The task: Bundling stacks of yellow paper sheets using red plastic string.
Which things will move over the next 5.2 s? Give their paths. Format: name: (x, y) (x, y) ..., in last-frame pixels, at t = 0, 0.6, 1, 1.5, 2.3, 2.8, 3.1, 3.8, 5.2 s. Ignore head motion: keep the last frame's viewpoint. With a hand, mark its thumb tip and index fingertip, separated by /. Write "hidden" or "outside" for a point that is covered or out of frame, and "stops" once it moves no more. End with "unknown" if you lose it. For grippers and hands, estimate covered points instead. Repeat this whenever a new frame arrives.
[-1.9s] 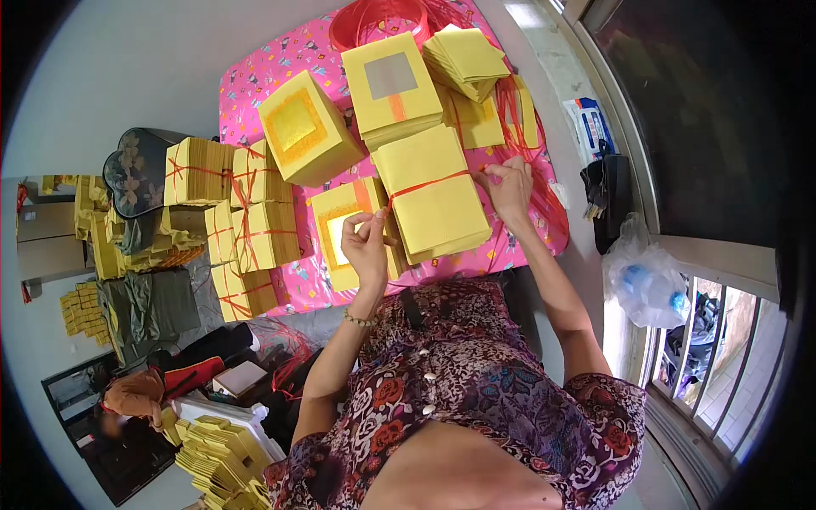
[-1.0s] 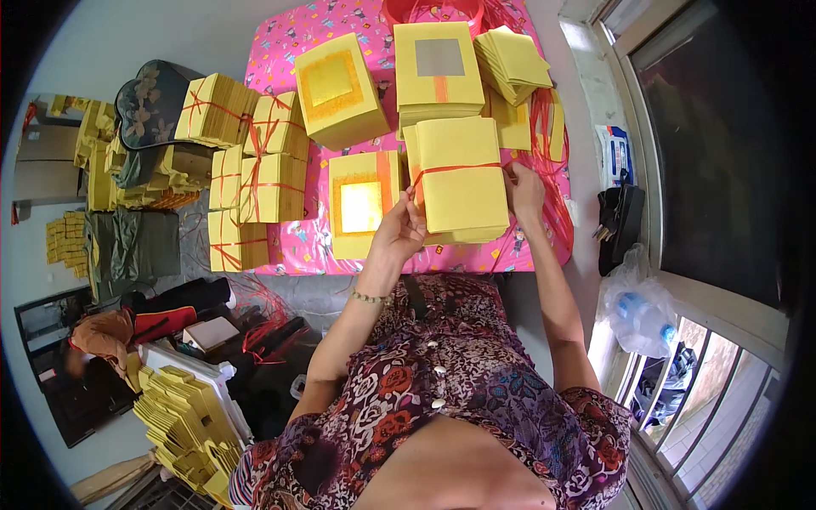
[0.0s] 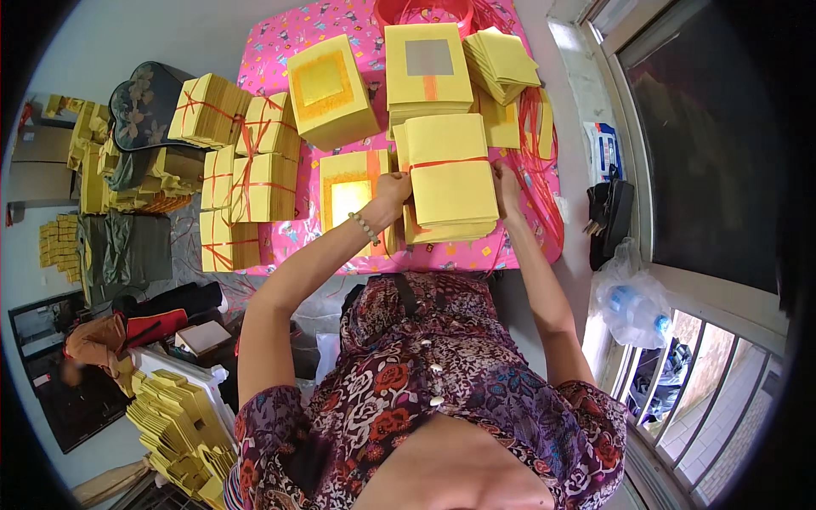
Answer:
stack of yellow paper sheets: (450, 172) (452, 194) (436, 185) (453, 164) (445, 169) (445, 170) (448, 170) (444, 173) (439, 177)
red plastic string: (449, 161) (452, 192) (440, 212) (439, 106) (439, 137) (434, 156) (443, 161) (449, 154) (438, 171)
left hand: (415, 173)/(414, 180) (412, 172)/(414, 181) (388, 154)/(401, 148) (382, 113)/(394, 107) (431, 168)/(435, 163) (443, 172)/(451, 157) (452, 165)/(452, 157) (443, 163)/(445, 154) (426, 168)/(428, 163)
right hand: (484, 163)/(484, 174) (491, 168)/(484, 178) (496, 141)/(483, 149) (483, 94)/(469, 99) (466, 130)/(467, 137) (440, 173)/(446, 165) (482, 135)/(480, 142) (475, 132)/(465, 137) (479, 227)/(469, 230)

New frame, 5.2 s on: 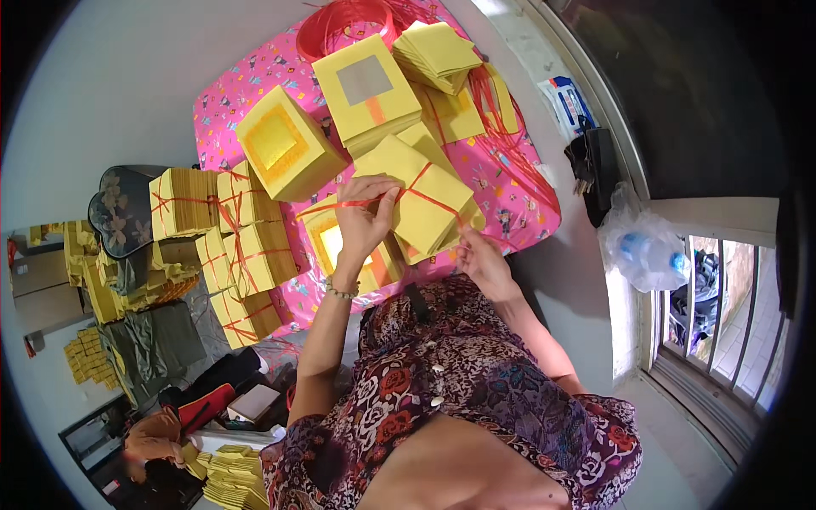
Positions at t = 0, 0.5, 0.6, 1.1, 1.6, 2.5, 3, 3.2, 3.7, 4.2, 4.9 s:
stack of yellow paper sheets: (413, 194) (408, 194) (409, 193) (403, 198) (401, 177) (406, 206) stops
red plastic string: (409, 189) (407, 188) (408, 188) (398, 200) (405, 177) (409, 200) (408, 195) (421, 182) (432, 198) (423, 200) (421, 199)
left hand: (396, 192)/(396, 187) (357, 139)/(361, 151) (366, 144)/(371, 156) (347, 159)/(354, 169) (332, 190)/(341, 188) (400, 191)/(403, 183) (450, 190)/(445, 191) (446, 185)/(448, 190) (433, 207)/(449, 192) (435, 204)/(440, 197) (434, 196)/(442, 198)
right hand: (468, 227)/(460, 233) (459, 224)/(453, 225) (460, 225)/(454, 225) (469, 207)/(467, 203) (468, 161)/(463, 159) (451, 190)/(446, 186) (445, 187)/(439, 177) (457, 185)/(460, 184) (455, 178)/(446, 176) (463, 188)/(473, 180) (464, 191)/(469, 188)

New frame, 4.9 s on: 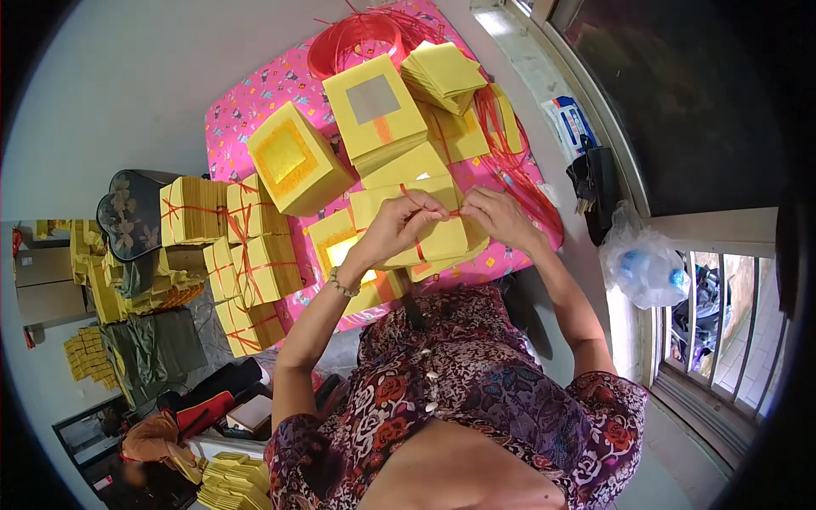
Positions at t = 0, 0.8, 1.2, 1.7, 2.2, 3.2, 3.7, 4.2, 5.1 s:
stack of yellow paper sheets: (408, 222) (405, 224) (407, 223) (407, 224) (408, 223) (407, 223) (414, 206) (422, 224) (424, 227)
left hand: (436, 214)/(444, 216) (442, 206)/(438, 201) (446, 208)/(439, 212) (444, 221)/(443, 216) (436, 220)/(446, 210) (357, 210)/(333, 190) (398, 258)/(362, 226) (413, 258)/(364, 237) (408, 253)/(378, 233)
right hand: (466, 210)/(471, 207) (460, 211)/(472, 207) (456, 201)/(466, 195) (458, 210)/(462, 205) (451, 208)/(442, 199) (464, 212)/(461, 201) (449, 236)/(465, 192) (458, 241)/(471, 204) (458, 226)/(465, 196)

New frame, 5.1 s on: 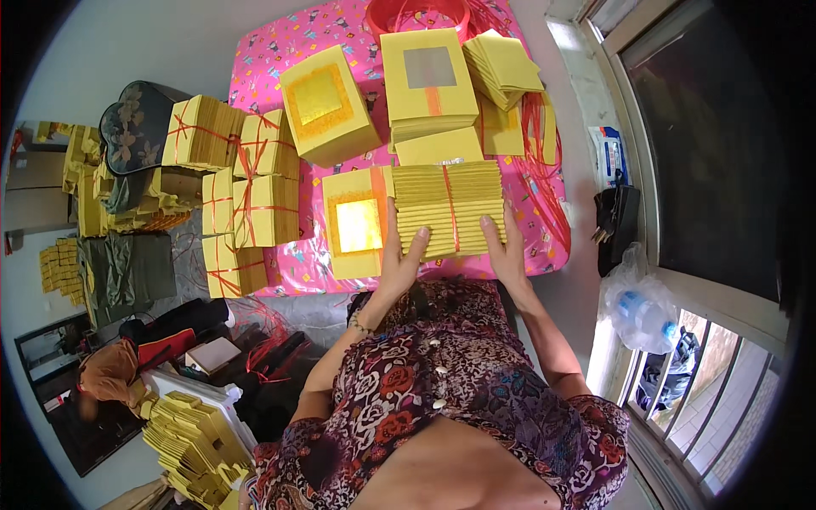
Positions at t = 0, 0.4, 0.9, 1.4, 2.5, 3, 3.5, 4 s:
left hand: (427, 230)/(398, 202) (417, 201)/(381, 179) (425, 204)/(394, 179) (428, 202)/(399, 182) (369, 196)/(393, 192) (392, 206)/(411, 198) (318, 239)/(355, 188) (437, 276)/(352, 184)
right hand: (483, 218)/(496, 190) (483, 207)/(497, 179) (480, 213)/(504, 183) (485, 211)/(500, 192) (509, 181)/(490, 185) (514, 185)/(483, 178) (505, 216)/(500, 164) (497, 225)/(502, 173)

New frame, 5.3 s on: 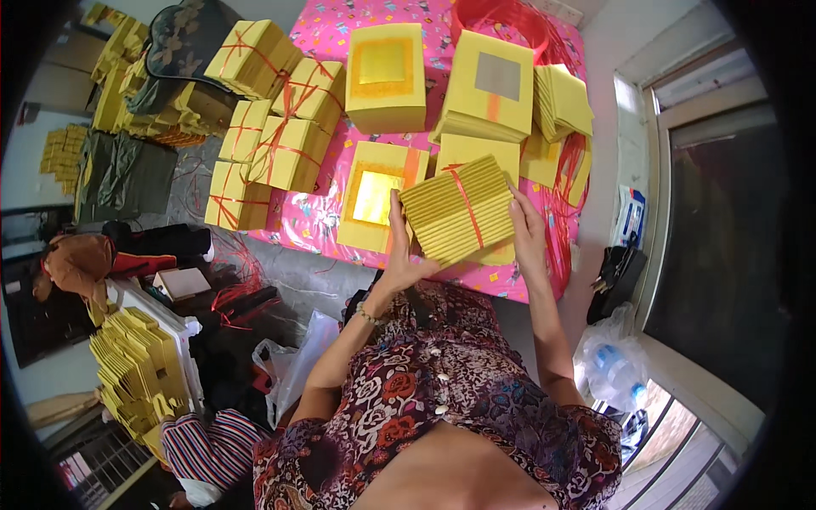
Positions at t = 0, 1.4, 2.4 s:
stack of yellow paper sheets: (459, 210) (300, 81) (299, 69)
red plastic string: (468, 208) (296, 73) (294, 55)
left hand: (441, 255)/(386, 192) (270, 101)/(287, 105) (274, 71)/(298, 77)
right hand: (510, 202)/(507, 184) (446, 212)/(445, 196) (426, 248)/(426, 231)

